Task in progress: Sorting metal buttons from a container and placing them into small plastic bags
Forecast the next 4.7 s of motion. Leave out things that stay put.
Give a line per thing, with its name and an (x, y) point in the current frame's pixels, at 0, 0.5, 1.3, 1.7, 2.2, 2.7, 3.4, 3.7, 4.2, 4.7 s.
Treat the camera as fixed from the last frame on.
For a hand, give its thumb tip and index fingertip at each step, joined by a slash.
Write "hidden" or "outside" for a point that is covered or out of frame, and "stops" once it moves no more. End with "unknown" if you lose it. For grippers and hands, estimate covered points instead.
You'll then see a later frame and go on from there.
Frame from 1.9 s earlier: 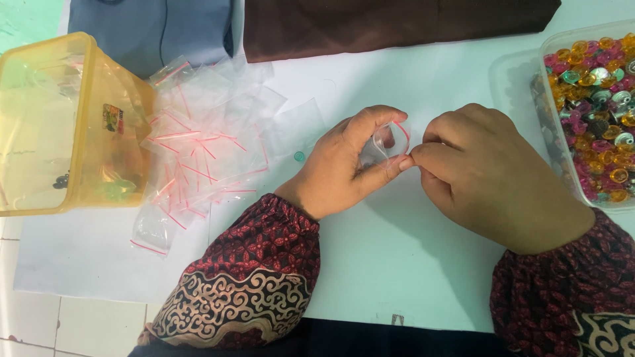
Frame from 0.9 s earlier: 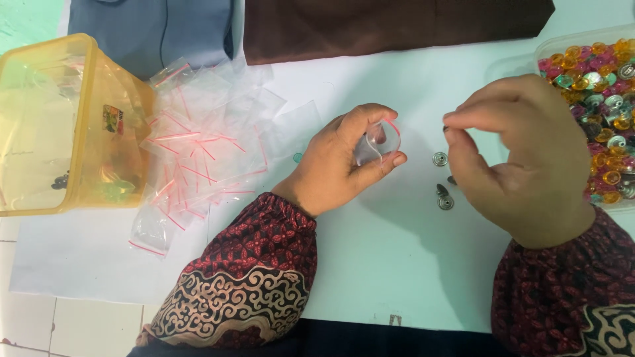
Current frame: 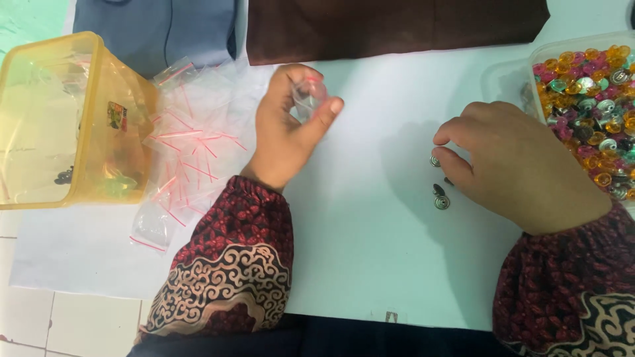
small clear zip bag with red strip: (308, 99) (363, 147) (351, 132) (354, 135) (374, 151) (383, 157) (392, 168) stops
dark metal button: (439, 189) (439, 189) (439, 189) (439, 189) (418, 181) (417, 168) (414, 145) (411, 149) hidden hidden
left hand: (336, 101)/(318, 84) (396, 158)/(378, 136) (382, 139)/(364, 117) (385, 141)/(367, 120) (398, 166)/(387, 140) (405, 172)/(394, 144) (410, 183)/(402, 149) (409, 180)/(396, 151) (398, 178)/(393, 160) (405, 186)/(398, 156)
right hand: (442, 152)/(445, 153) (440, 166)/(451, 186) (432, 151)/(430, 150) (444, 213)/(439, 174) (424, 184)/(423, 193) (426, 149)/(418, 141) (426, 155)/(413, 149) (427, 155)/(413, 154) (427, 167)/(402, 170) (429, 164)/(416, 177)

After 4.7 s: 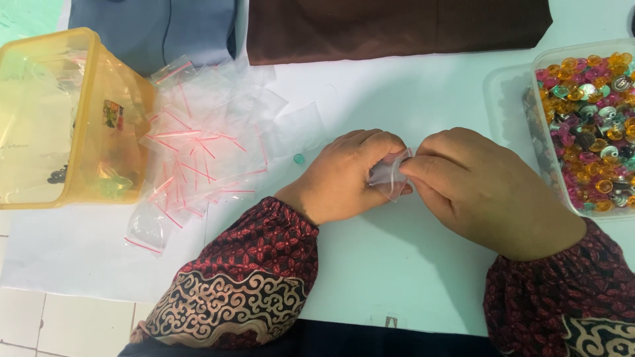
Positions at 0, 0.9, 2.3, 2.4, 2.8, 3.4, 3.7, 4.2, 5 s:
left hand: (405, 188)/(398, 158) (408, 189)/(406, 159) (396, 183)/(401, 165) (396, 182)/(402, 165) (394, 182)/(401, 164) (393, 184)/(402, 167) (393, 187)/(402, 166) (390, 184)/(401, 168) (390, 185)/(395, 176)
right hand: (429, 167)/(416, 179) (420, 176)/(403, 177) (420, 186)/(389, 183) (420, 184)/(390, 184) (424, 183)/(394, 185) (423, 182)/(399, 189) (426, 184)/(398, 190) (426, 182)/(397, 191) (417, 186)/(397, 195)

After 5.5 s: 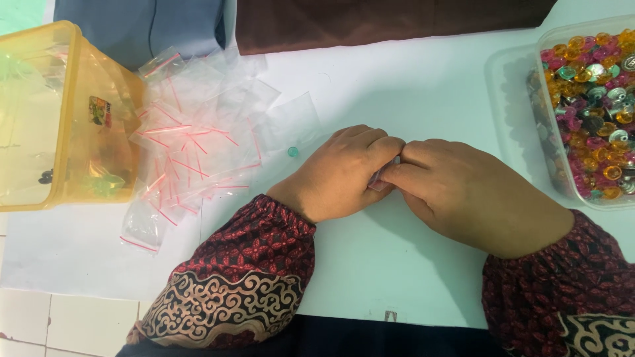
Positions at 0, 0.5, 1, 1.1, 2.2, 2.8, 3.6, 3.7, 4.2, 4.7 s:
left hand: (385, 176)/(390, 164) (395, 183)/(397, 156) (408, 190)/(404, 162) (407, 192)/(405, 161) (406, 185)/(411, 145) (407, 187)/(411, 148) (399, 182)/(415, 128) (399, 186)/(414, 126) (396, 183)/(418, 124) (399, 192)/(417, 125)
right hand: (413, 175)/(394, 187) (425, 158)/(399, 159) (408, 188)/(398, 188) (404, 184)/(395, 185) (388, 183)/(397, 176) (402, 171)/(392, 172) (402, 172)/(396, 172) (393, 184)/(390, 175) (388, 191)/(386, 181) (403, 180)/(405, 181)

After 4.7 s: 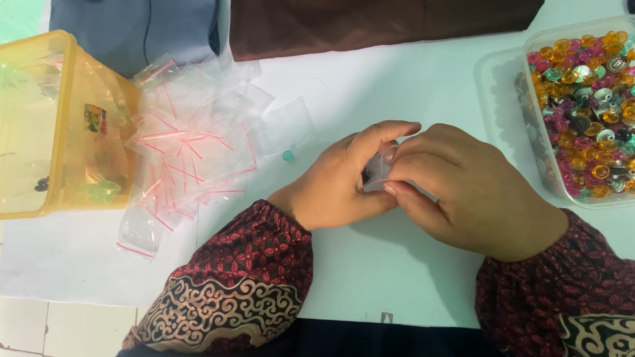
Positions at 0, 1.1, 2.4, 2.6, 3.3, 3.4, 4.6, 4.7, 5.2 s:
small clear zip bag with red strip: (377, 171) (335, 130) (373, 161) (375, 162) (376, 164) (376, 164) (362, 152) (365, 153) (380, 175)
embossed silver metal button: hidden (425, 178) (398, 151) (395, 153) hidden hidden hidden hidden hidden
dark metal button: hidden hidden hidden hidden hidden hidden (418, 179) (414, 178) (387, 169)
left hand: (394, 194)/(410, 129) (359, 124)/(354, 103) (402, 181)/(397, 146) (398, 184)/(399, 147) (397, 184)/(399, 149) (397, 184)/(398, 148) (392, 158)/(374, 138) (394, 162)/(378, 141) (395, 182)/(395, 162)
right hand: (398, 183)/(400, 184) (422, 191)/(425, 180) (411, 157)/(394, 166) (413, 160)/(393, 171) (389, 184)/(393, 177) (386, 186)/(391, 175) (434, 176)/(437, 190) (426, 165)/(416, 175) (413, 176)/(396, 179)

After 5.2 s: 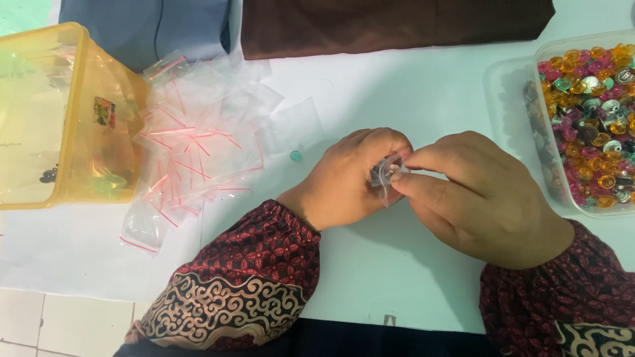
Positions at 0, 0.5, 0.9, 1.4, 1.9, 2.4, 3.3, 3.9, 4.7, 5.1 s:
small clear zip bag with red strip: (386, 177) (391, 172) (404, 150) (407, 150) (410, 149) (449, 150) (421, 150) (396, 138) (414, 135) (409, 125)
left hand: (400, 184)/(401, 164) (417, 186)/(393, 150) (406, 165)/(409, 146) (397, 135)/(403, 125) (398, 150)/(394, 141) (395, 145)/(386, 155) (389, 146)/(388, 153) (376, 151)/(375, 156) (386, 167)/(380, 168) (390, 170)/(388, 167)
right hand: (419, 178)/(403, 181) (391, 192)/(403, 177) (434, 143)/(433, 146) (455, 134)/(449, 138) (411, 175)/(425, 122) (461, 153)/(477, 123) (446, 148)/(445, 122) (401, 176)/(394, 137) (420, 159)/(418, 133) (424, 146)/(420, 131)

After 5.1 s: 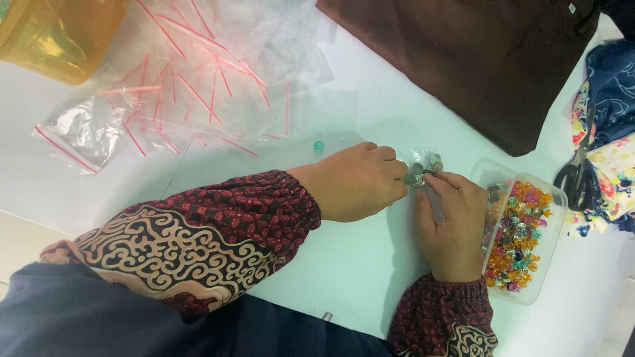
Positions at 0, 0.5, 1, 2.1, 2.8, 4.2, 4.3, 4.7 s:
left hand: (388, 195)/(385, 191) (387, 193)/(384, 191) (384, 190)/(380, 192) (381, 180)/(378, 186) (383, 181)/(380, 184) (379, 194)/(384, 185) stops
right hand: (419, 189)/(424, 177) (402, 195)/(408, 177) (401, 196)/(407, 178) (398, 198)/(407, 178) stops

